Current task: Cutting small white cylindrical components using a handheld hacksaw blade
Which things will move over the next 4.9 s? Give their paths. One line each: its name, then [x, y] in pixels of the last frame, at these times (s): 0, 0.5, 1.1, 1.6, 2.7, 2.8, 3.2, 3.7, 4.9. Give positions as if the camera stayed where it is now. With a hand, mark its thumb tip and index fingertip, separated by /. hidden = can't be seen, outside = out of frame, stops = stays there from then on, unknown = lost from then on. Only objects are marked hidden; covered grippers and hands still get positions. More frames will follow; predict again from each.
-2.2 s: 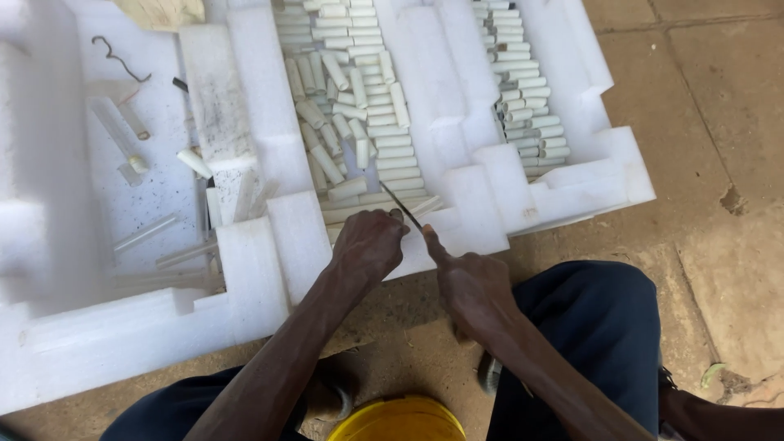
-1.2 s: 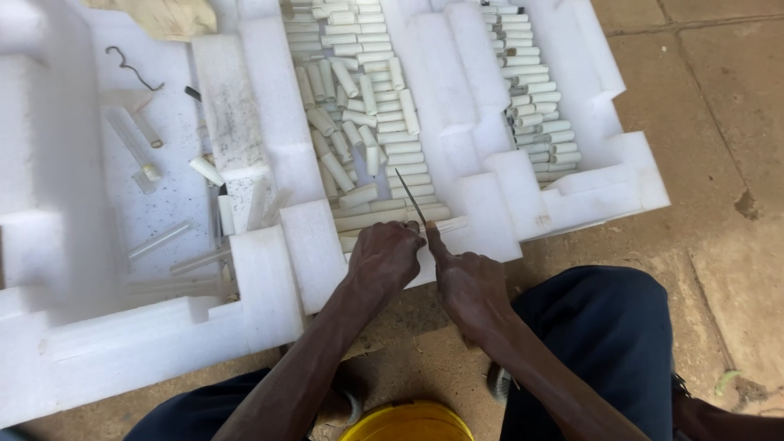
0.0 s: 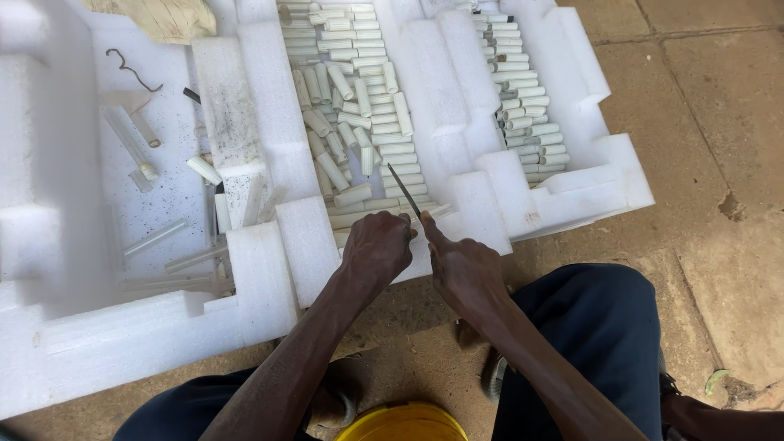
hacksaw blade: [408, 196] [400, 184] [476, 247] [407, 197] [460, 253] [457, 239] [398, 188] [408, 189] [480, 171]
left hand: [403, 238]/[402, 237] [406, 238]/[399, 237] [399, 236]/[400, 241] [403, 236]/[405, 230] [393, 241]/[402, 237] [398, 239]/[402, 238] [399, 236]/[399, 236] [404, 234]/[398, 237] [409, 211]/[410, 200]
right hand: [435, 250]/[426, 218] [430, 249]/[418, 213] [498, 329]/[492, 280] [433, 251]/[423, 216] [488, 336]/[477, 282] [484, 318]/[477, 269] [430, 247]/[420, 216] [434, 258]/[421, 218] [469, 191]/[479, 170]

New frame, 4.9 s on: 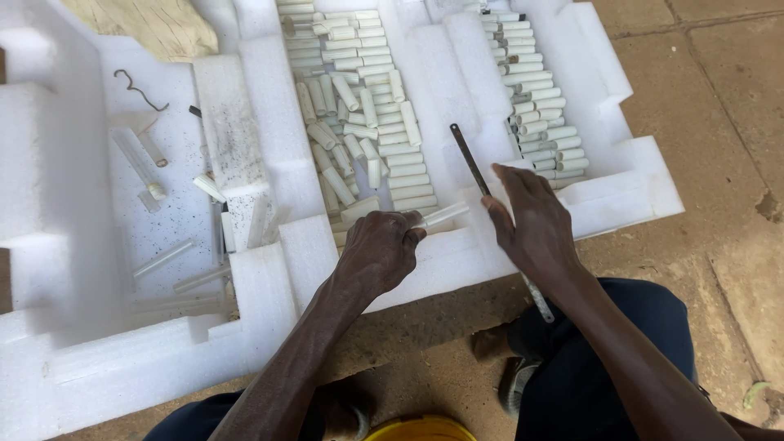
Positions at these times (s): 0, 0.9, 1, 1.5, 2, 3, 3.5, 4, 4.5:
hacksaw blade: [488, 196] [523, 159] stops
long clear tube with white end: [426, 222] [435, 205] [434, 206] [433, 215] [426, 210] [417, 229] stops
left hand: [417, 229]/[418, 216] [439, 207]/[434, 199] [440, 209]/[434, 200] [436, 215]/[432, 208] [433, 211]/[426, 204] [426, 228]/[421, 222] [425, 228]/[419, 220] [420, 233]/[413, 229] [423, 232]/[416, 228]
right hand: [479, 207]/[489, 184] [450, 211]/[447, 199] [451, 212]/[448, 199] [451, 215]/[442, 202] [444, 216]/[439, 202] [438, 231]/[438, 223] [438, 220]/[432, 214] stops

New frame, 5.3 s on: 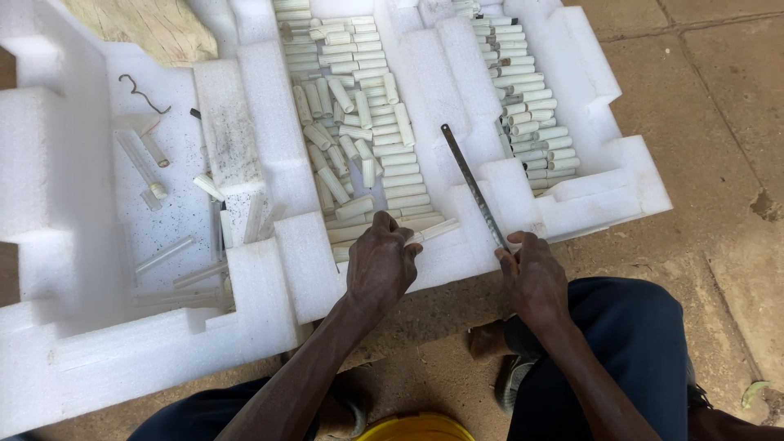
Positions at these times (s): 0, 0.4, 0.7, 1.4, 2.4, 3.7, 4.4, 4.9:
hacksaw blade: [483, 205] [415, 220] [392, 208] [390, 198] [417, 229] [469, 268] [390, 195] [399, 196]
left hand: [417, 246]/[410, 236] [414, 246]/[409, 240] [413, 248]/[407, 245] [408, 247]/[403, 248] [409, 249]/[408, 249] [403, 257]/[412, 249] [409, 250]/[407, 252] [408, 252]/[406, 249]
right hand: [504, 245]/[514, 242] [453, 274]/[448, 249] [441, 270]/[430, 235] [440, 277]/[429, 236] [472, 305]/[461, 261] [520, 376]/[509, 316] [433, 254]/[423, 223] [447, 289]/[434, 245]

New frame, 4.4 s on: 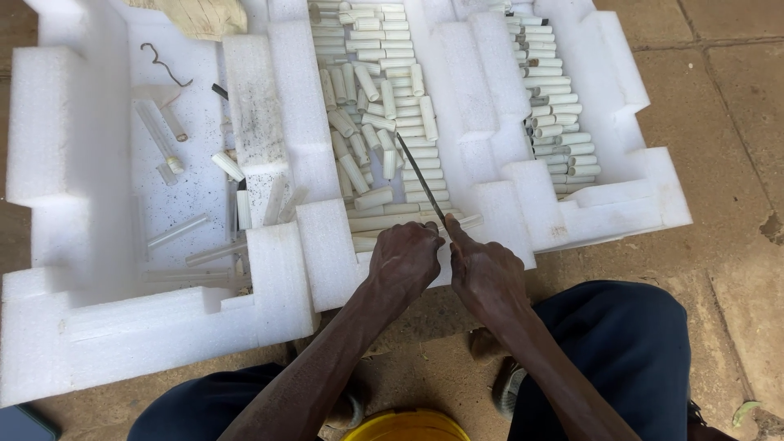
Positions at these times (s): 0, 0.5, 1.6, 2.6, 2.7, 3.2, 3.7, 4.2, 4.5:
hacksaw blade: [425, 186] [428, 188] [434, 198] [500, 298] [547, 277] [493, 167] [486, 156] stops
long clear tube with white end: [442, 229] [442, 226] [442, 226] [442, 224] [440, 222] [449, 219] [431, 205] [422, 180] [428, 175]
left hand: [430, 245]/[427, 247] [428, 246]/[426, 244] [426, 247]/[429, 234] [421, 246]/[434, 230] [422, 244]/[436, 219] [442, 226]/[440, 215] [430, 206]/[433, 195] [423, 182]/[417, 178] [430, 175]/[419, 171]
right hand: [458, 250]/[448, 219] [466, 287]/[456, 242] [469, 270]/[461, 234] [561, 405]/[547, 344] [578, 376]/[570, 321] [502, 210]/[514, 199] [445, 207]/[439, 194] [438, 182]/[435, 182] [440, 180]/[438, 174]

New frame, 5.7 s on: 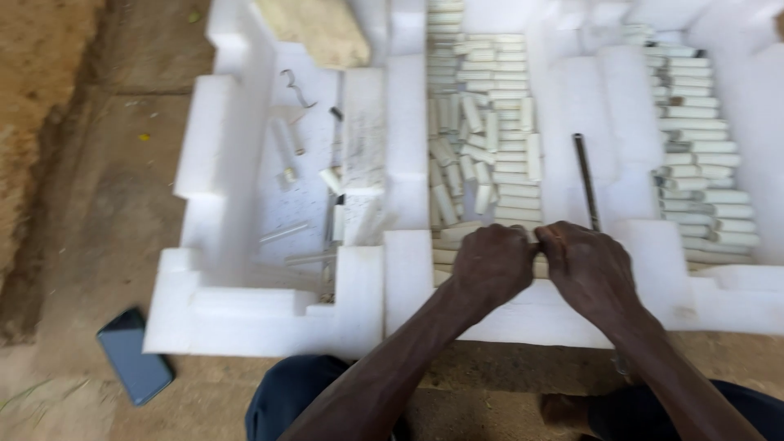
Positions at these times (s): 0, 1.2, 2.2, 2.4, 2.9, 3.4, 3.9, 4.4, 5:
long clear tube with white end: [534, 239] [566, 261] [523, 301] [478, 265] [405, 205] [429, 211] [426, 211] [487, 255] [488, 256]
short clear tube piece: hidden [578, 260] [579, 234] [559, 242] [406, 164] [427, 163] [431, 172] [517, 231] [532, 221]
short white cylinder: hidden hidden hidden hidden hidden hidden [472, 144] [534, 213] [558, 203]
left hand: [531, 250]/[521, 255] [571, 263]/[551, 291] [582, 259]/[600, 266] [495, 181]/[503, 185] [393, 135]/[400, 150] [417, 146]/[427, 156] [421, 150]/[435, 161] [522, 200]/[528, 220] [534, 205]/[539, 221]
right hand: [535, 233]/[540, 250] [563, 222]/[572, 263] [593, 203]/[552, 227] [550, 207]/[540, 206] [466, 142]/[466, 124] [484, 134]/[482, 120] [468, 137]/[473, 123] [545, 227]/[541, 197] [558, 215]/[566, 188]

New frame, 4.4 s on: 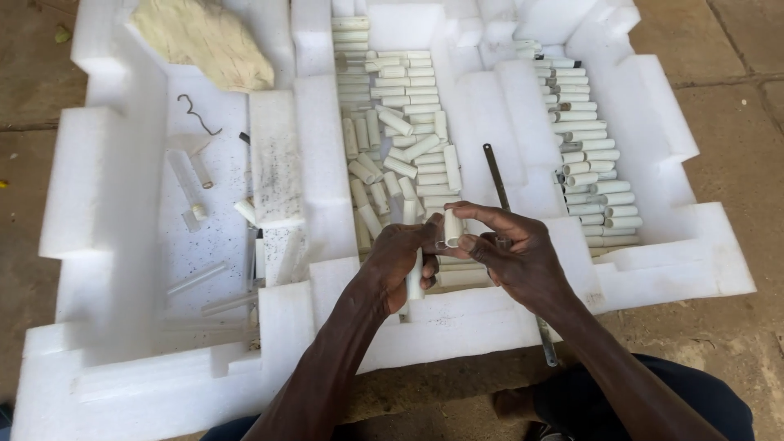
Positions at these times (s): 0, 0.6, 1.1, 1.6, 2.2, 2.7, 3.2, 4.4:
long clear tube with white end: [414, 273] [415, 275] [405, 287] [409, 286] [417, 282] [406, 283] hidden hidden
short clear tube piece: [440, 245] [452, 234] [450, 229] [455, 223] [451, 224] [448, 218] [405, 204] [404, 209]
short white cylinder: [452, 227] [474, 213] [462, 228] [470, 222] [469, 224] [466, 217] [421, 254] [589, 194]
left hand: [439, 215]/[449, 232] [451, 218]/[459, 233] [449, 230]/[449, 224] [451, 222]/[446, 220] [450, 222]/[451, 215] [437, 215]/[440, 212] [406, 211]/[413, 215] [398, 204]/[401, 207]
right hand: [463, 240]/[456, 211] [475, 225]/[479, 197] [471, 226]/[461, 213] [481, 208]/[464, 215] [467, 217]/[467, 212] [474, 207]/[466, 208] [433, 240]/[418, 236] [600, 184]/[598, 188]

